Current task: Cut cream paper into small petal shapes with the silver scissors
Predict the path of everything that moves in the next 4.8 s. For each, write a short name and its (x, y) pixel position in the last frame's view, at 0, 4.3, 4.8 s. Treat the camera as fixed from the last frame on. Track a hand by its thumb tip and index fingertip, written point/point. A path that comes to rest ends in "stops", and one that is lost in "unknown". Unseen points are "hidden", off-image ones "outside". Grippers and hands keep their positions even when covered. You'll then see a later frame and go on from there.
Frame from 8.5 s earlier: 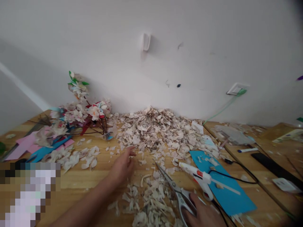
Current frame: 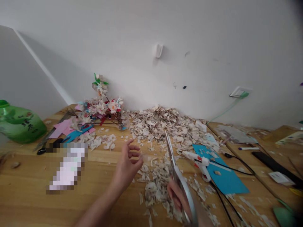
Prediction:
silver scissors: (174, 167) (174, 179) (178, 174)
small cream paper petal: (141, 157) (144, 157) (108, 138)
left hand: (144, 156)/(134, 141) (147, 157)/(138, 150) (114, 145)/(109, 137)
right hand: (166, 178)/(168, 191) (174, 192)/(174, 194) (177, 186)/(177, 183)

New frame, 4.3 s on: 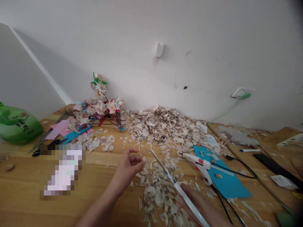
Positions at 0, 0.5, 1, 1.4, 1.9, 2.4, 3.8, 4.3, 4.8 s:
silver scissors: (175, 183) (178, 178) (184, 172) (185, 175) (176, 166) (170, 159) (175, 160) (176, 163) (177, 167)
small cream paper petal: (144, 160) (106, 140) hidden hidden hidden hidden hidden hidden hidden
cream paper scrap: hidden hidden hidden hidden hidden hidden hidden (140, 134) (138, 143)
left hand: (147, 160)/(137, 153) (113, 147)/(108, 138) (129, 151)/(132, 143) (147, 157)/(151, 151) (150, 151)/(153, 148) (149, 147)/(152, 139) (141, 137)/(145, 129) (141, 134)/(142, 132) (142, 141)/(139, 145)
right hand: (175, 197)/(175, 199) (178, 191)/(178, 188) (186, 180)/(188, 183) (192, 186)/(193, 187) (181, 175)/(184, 178) (174, 165)/(177, 167) (181, 168)/(182, 169) (184, 173)/(184, 173) (184, 175)/(185, 176)

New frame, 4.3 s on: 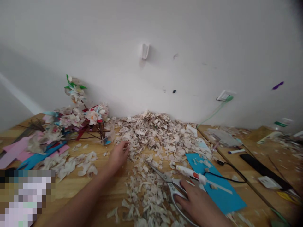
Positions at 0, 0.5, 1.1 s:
silver scissors: (169, 181) (171, 186) (147, 184)
cream paper scrap: (127, 147) (123, 164) (132, 199)
left hand: (129, 148)/(130, 145) (128, 162)/(126, 164) (132, 205)/(126, 200)
right hand: (179, 194)/(179, 193) (179, 196)/(180, 196) (135, 208)/(143, 193)

